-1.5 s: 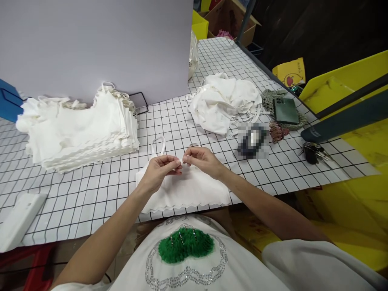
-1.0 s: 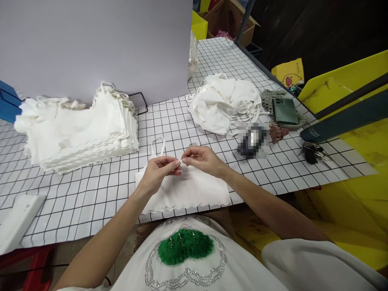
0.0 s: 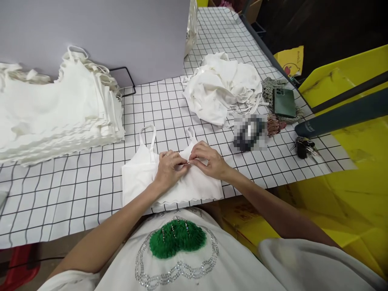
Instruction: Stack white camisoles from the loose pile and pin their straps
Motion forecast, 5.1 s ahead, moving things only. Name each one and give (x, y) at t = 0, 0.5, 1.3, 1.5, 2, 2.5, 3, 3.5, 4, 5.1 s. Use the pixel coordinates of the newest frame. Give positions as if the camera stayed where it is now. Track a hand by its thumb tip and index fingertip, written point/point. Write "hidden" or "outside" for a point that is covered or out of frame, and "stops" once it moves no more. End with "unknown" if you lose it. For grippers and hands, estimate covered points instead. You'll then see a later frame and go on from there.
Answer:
white camisole: hidden hidden hidden hidden (232, 62) hidden outside (53, 72) (145, 122) hidden
left hand: (187, 163)/(187, 166) (188, 165)/(188, 168) (177, 170)/(186, 159) (153, 192)/(152, 171) (145, 159)/(151, 144) unknown
right hand: (190, 159)/(192, 163) (193, 161)/(193, 170) (202, 130)/(190, 128) (201, 190)/(196, 165) (248, 24)/(241, 39) unknown

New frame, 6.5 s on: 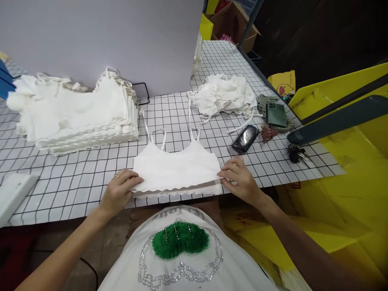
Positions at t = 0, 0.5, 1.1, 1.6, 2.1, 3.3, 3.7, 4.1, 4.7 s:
white camisole: (176, 170) (177, 175) (178, 176) (174, 175) (172, 178) (175, 179) (173, 173) (173, 171) (171, 176)
left hand: (132, 183)/(142, 182) (143, 188)/(151, 180) (152, 142)/(150, 144) (145, 133)/(149, 132) (140, 150)/(145, 151) (151, 149)/(148, 147) (147, 147)/(143, 143) (145, 146)/(141, 140) (158, 158)/(160, 155)
right hand: (222, 175)/(219, 179) (209, 186)/(204, 167) (144, 124)/(149, 125) (147, 128)/(149, 132) (154, 153)/(154, 159) (145, 154)/(153, 160) (161, 197)/(175, 190) (173, 215)/(178, 209) (157, 147)/(158, 149)

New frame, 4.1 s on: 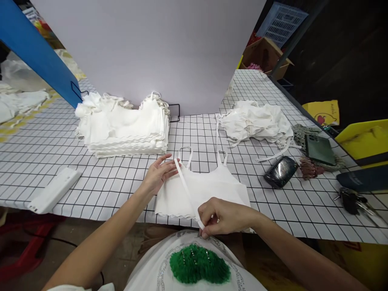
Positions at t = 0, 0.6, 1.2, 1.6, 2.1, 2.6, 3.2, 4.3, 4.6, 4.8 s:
left hand: (176, 163)/(171, 155) (189, 178)/(189, 174) (190, 153)/(188, 154) (190, 161)/(189, 164) (189, 182)/(187, 182) (191, 180)/(190, 184) (192, 181)/(188, 186) (189, 182)/(187, 186) (189, 182)/(185, 183) (188, 181)/(185, 183)
right hand: (201, 247)/(205, 240) (190, 166)/(189, 168) (191, 147)/(193, 147) (186, 162)/(187, 164) (195, 174)/(196, 180) (192, 176)/(196, 181) (185, 174)/(187, 180) (189, 176)/(191, 182) (180, 147)/(187, 153) (173, 138)/(176, 145)

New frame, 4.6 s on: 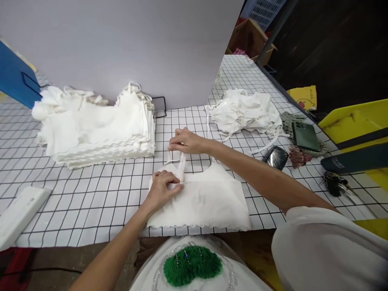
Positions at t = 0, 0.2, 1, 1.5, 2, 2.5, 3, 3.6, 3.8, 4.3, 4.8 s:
white camisole: (199, 201) (200, 201) (200, 202) (209, 206) (216, 213) (214, 214) (225, 217) (223, 218) (223, 217) (219, 216) (219, 213)
left hand: (182, 185)/(178, 188) (181, 185)/(177, 187) (208, 150)/(204, 151) (217, 141)/(213, 142) (233, 161)/(224, 172) (225, 138)/(218, 140) (236, 161)/(232, 164) (228, 161)/(238, 157) (231, 157)/(228, 162) (238, 166)/(224, 170) (233, 171)/(222, 171)
right hand: (168, 149)/(177, 154) (160, 138)/(164, 145) (205, 140)/(207, 143) (220, 154)/(221, 159) (227, 162)/(228, 169) (227, 174)/(228, 179) (231, 164)/(230, 153) (232, 158)/(232, 155) (237, 159)/(231, 162) (231, 167)/(226, 169) (225, 175)/(218, 160)

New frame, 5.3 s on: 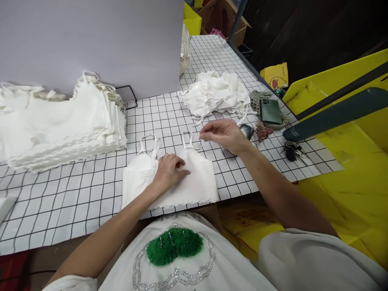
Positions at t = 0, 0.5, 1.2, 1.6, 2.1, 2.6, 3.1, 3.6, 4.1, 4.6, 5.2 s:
white camisole: hidden hidden hidden hidden hidden hidden (208, 91) outside (118, 134) (115, 120) (140, 116)
left hand: (187, 171)/(183, 166) (188, 169)/(185, 168) (188, 169)/(185, 171) (189, 167)/(187, 172) (188, 166)/(186, 167) (166, 196)/(162, 173) (139, 178)/(141, 162) (168, 71)/(142, 34) unknown
right hand: (199, 136)/(201, 135) (191, 161)/(191, 163) (188, 163)/(190, 167) (192, 163)/(195, 170) (188, 124)/(189, 126) (203, 174)/(201, 153) (221, 67)/(215, 70) unknown

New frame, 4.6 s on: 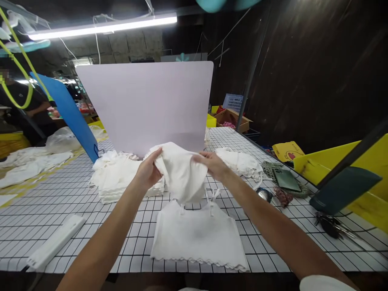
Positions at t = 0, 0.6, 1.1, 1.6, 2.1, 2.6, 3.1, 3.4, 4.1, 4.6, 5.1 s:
white camisole: (181, 171) (191, 170) (188, 170) (189, 194) (186, 178) (196, 175) (193, 167) (191, 173) (171, 171) (186, 168) (182, 156)
right hand: (190, 158)/(189, 160) (188, 143)/(188, 144) (195, 140)/(196, 143) (187, 174)/(193, 174) (192, 171)/(195, 172) (211, 143)/(189, 154) (216, 164)/(210, 163) (198, 161)/(196, 160) (255, 158)/(242, 161) (190, 150)/(182, 146) (202, 144)/(198, 144)

